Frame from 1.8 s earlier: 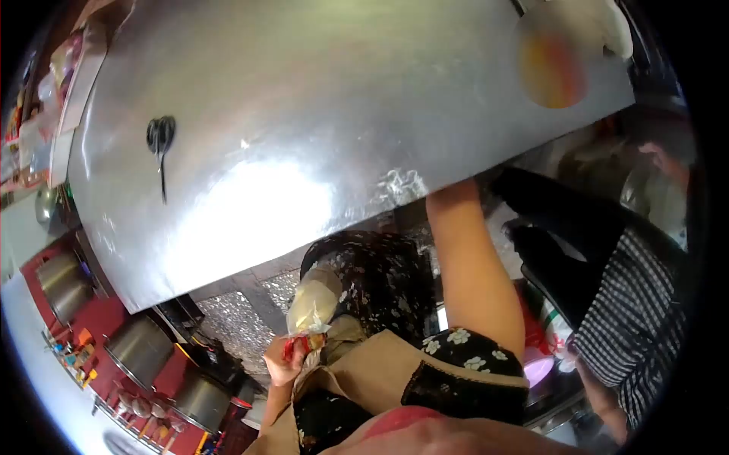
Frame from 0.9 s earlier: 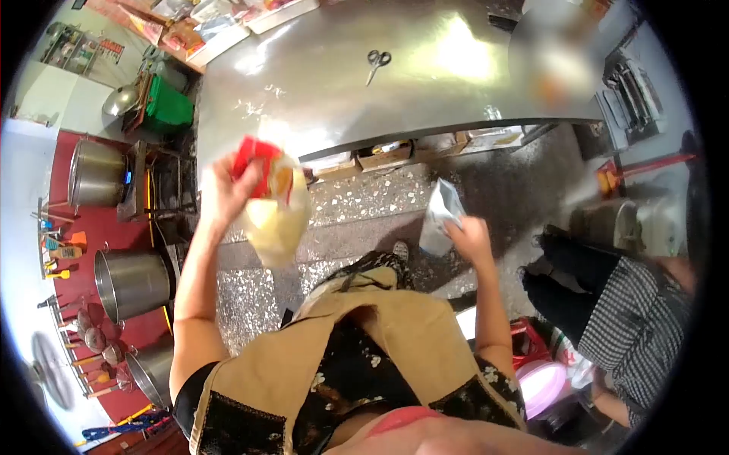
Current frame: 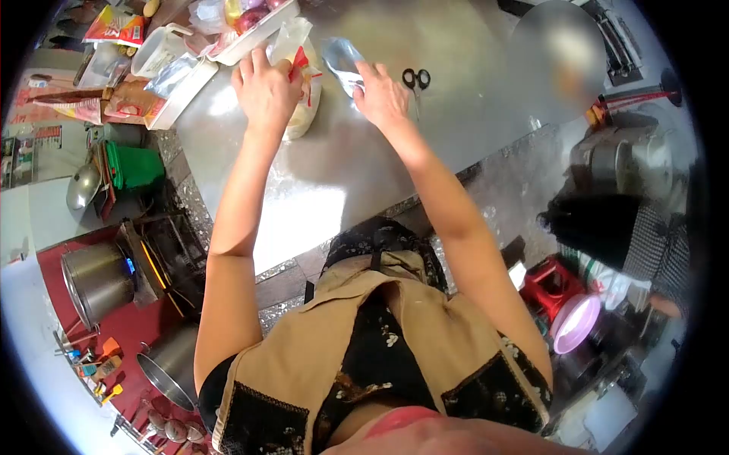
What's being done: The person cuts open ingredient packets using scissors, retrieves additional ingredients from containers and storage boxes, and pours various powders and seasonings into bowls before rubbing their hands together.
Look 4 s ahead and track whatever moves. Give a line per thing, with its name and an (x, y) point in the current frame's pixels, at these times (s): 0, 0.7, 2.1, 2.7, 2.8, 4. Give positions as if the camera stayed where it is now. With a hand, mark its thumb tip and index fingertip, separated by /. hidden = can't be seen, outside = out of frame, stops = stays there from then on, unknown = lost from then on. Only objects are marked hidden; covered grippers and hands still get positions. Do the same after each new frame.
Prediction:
small red ingredient packet: (298, 66) (333, 98) stops
open silver foil pouch: (345, 65) (368, 74) stops
left hand: (298, 70)/(288, 68) (473, 166)/(489, 147) (486, 116)/(484, 115) (477, 102)/(474, 100) (474, 103)/(473, 102) (474, 116)/(474, 118)
right hand: (360, 90)/(366, 72) (519, 185)/(535, 170) (495, 222)/(493, 220) (493, 228)/(490, 228) stops

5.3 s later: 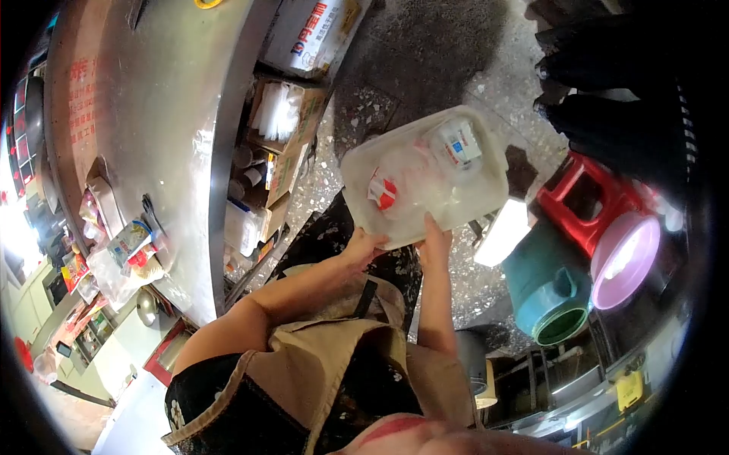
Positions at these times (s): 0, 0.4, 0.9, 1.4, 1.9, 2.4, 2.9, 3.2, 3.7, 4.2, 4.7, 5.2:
translucent white plastic tub with packets: (424, 176) (454, 168) (443, 165) (436, 163) (428, 166) (430, 157) (435, 151) (434, 151) (430, 143) (440, 143) (449, 152) (444, 167)
white printed cardboard box: (313, 34) (318, 32) (315, 37) (303, 20) (312, 37) (315, 29) (308, 43) (312, 42) (319, 28) (310, 21) (309, 32) (315, 41)
left hand: (387, 238)/(379, 219) (289, 56)/(277, 56) (273, 43)/(259, 50) (336, 73)/(332, 70) (333, 44)/(328, 46) (319, 36)/(320, 33) (292, 30)/(295, 24) (286, 11)/(287, 6) (339, 22)/(335, 18) (299, 42)/(290, 28) (329, 75)/(333, 55) (335, 58)/(331, 48)
right hand: (427, 215)/(436, 206) (451, 196)/(464, 195) (443, 187)/(453, 188) (438, 190)/(451, 190) (432, 191)/(446, 191) (432, 179)/(444, 181) (436, 171)/(446, 174) (437, 171)/(447, 174) (434, 164)/(444, 165) (440, 167)/(450, 168) (450, 179)/(462, 180) (444, 193)/(453, 193)

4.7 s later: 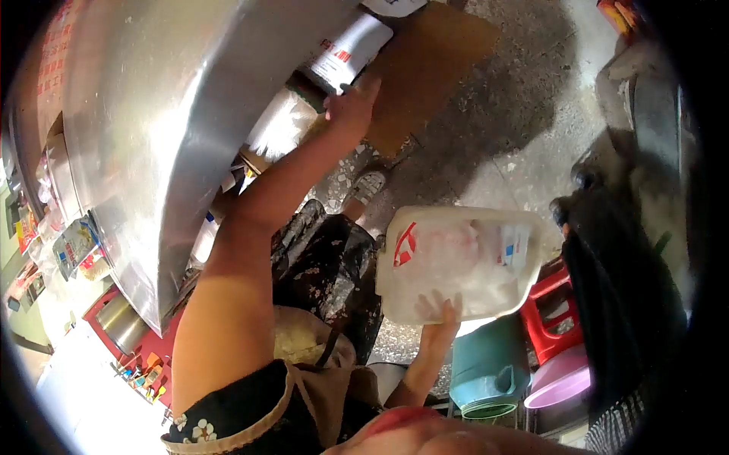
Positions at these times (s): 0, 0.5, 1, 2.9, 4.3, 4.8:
black-handled scissors: hidden hidden hidden (106, 224) (75, 273) (80, 260)
translucent white plastic tub with packets: (461, 264) (447, 273) (447, 288) hidden hidden hidden
left hand: (359, 106)/(375, 81) (376, 85)/(377, 70) (364, 26)/(363, 16) (225, 338)/(227, 325) (78, 271)/(79, 268) (73, 303)/(72, 303)
right hand: (450, 302)/(459, 294) (437, 309)/(444, 299) (434, 321)/(442, 311) (298, 236)/(302, 233) (71, 285)/(65, 271) (75, 271)/(81, 267)

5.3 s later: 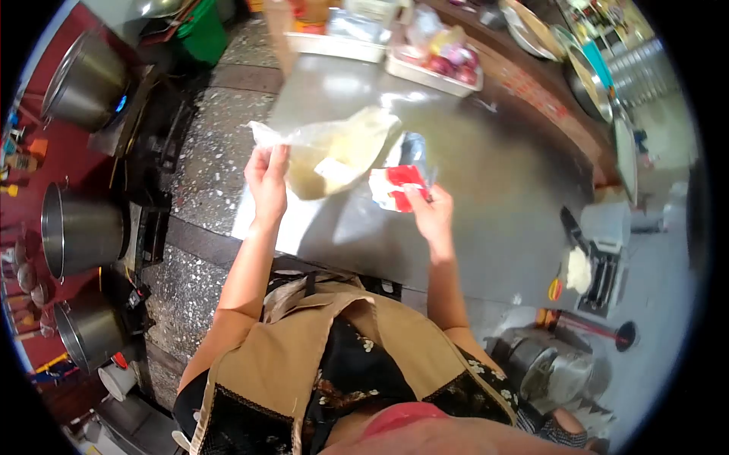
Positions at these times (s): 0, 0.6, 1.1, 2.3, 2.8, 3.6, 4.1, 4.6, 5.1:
clear plastic bag of yellow powder: (330, 157) (138, 164) (157, 40) outside outside outside stops
small red ingredient packet: (399, 188) (200, 106) (196, 8) outside outside outside outside stops
open silver foil pouch: (410, 159) (217, 84) (213, 1) outside outside outside stops
black-handled scissors: (429, 189) (218, 91) hidden outside outside outside outside hidden hidden
left hand: (282, 146)/(286, 149) (115, 150)/(117, 145) (138, 35)/(138, 36) outside outside outside outside outside outside
right hand: (408, 187)/(407, 184) (195, 97)/(205, 102) (194, 2)/(204, 3) outside outside outside outside stops

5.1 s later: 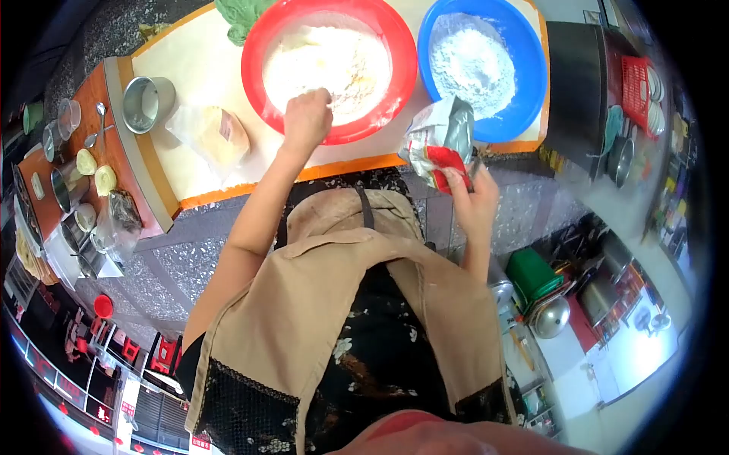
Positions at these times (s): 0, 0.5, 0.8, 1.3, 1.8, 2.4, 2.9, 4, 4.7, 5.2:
small red ingredient packet: (444, 166) (410, 156) (374, 178) (443, 151) (403, 117) (394, 118) (397, 151) (369, 108) (366, 99) (359, 109)
open silver foil pouch: (440, 132) (421, 131) (399, 136) (338, 124) (333, 138) (316, 158) (255, 156) (246, 136) stops
black-handled scissors: hidden hidden (405, 184) (464, 161) (413, 116) (432, 126) (416, 132) stops
left hand: (325, 108)/(326, 101) (377, 165)/(371, 112) (383, 152)/(366, 124) (352, 152)/(343, 133) (343, 163)/(331, 145) (325, 177)/(313, 159) (274, 166)/(252, 167) (333, 99)/(344, 106) (303, 71)/(336, 64) (311, 69)/(349, 53)
right hand: (451, 172)/(455, 165) (421, 166)/(427, 160) (386, 190)/(390, 177) (444, 154)/(445, 154) (403, 118)/(404, 124) (409, 121)/(421, 112) (401, 151)/(404, 148) (392, 131)/(384, 114) (395, 140)/(399, 132) (383, 146)/(390, 140)

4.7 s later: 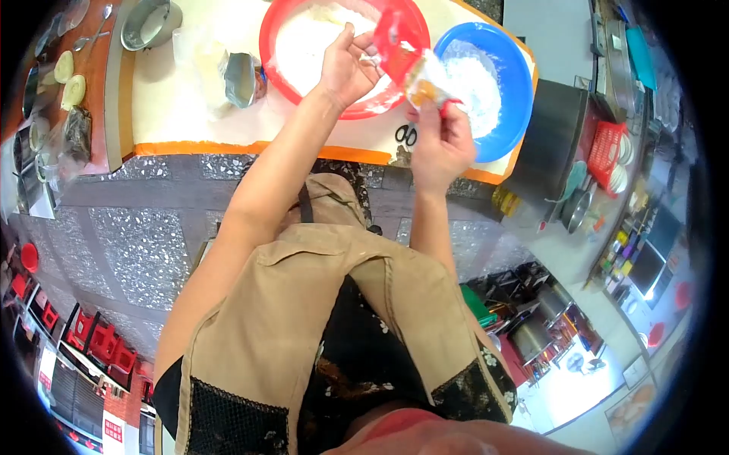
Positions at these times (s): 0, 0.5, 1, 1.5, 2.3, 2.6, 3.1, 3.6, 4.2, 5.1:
small red ingredient packet: (410, 59) (394, 69) (396, 69) (393, 68) (393, 68) (398, 69) (447, 69) (457, 68) (429, 54) (425, 117)
left hand: (351, 21)/(390, 24) (357, 23)/(396, 25) (357, 28)/(393, 28) (358, 32)/(397, 31) (352, 33)/(389, 28) (354, 30)/(388, 26) (345, 6)/(365, 16) (333, 15)/(346, 12) (328, 73)/(330, 59) (280, 121)/(277, 108)
right hand: (425, 103)/(427, 99) (407, 109)/(413, 106) (408, 111)/(416, 108) (411, 117)/(420, 110) (406, 116)/(416, 106) (409, 114)/(418, 108) (453, 106)/(450, 99) (464, 104)/(459, 97) (440, 90)/(440, 86) (408, 127)/(405, 116)

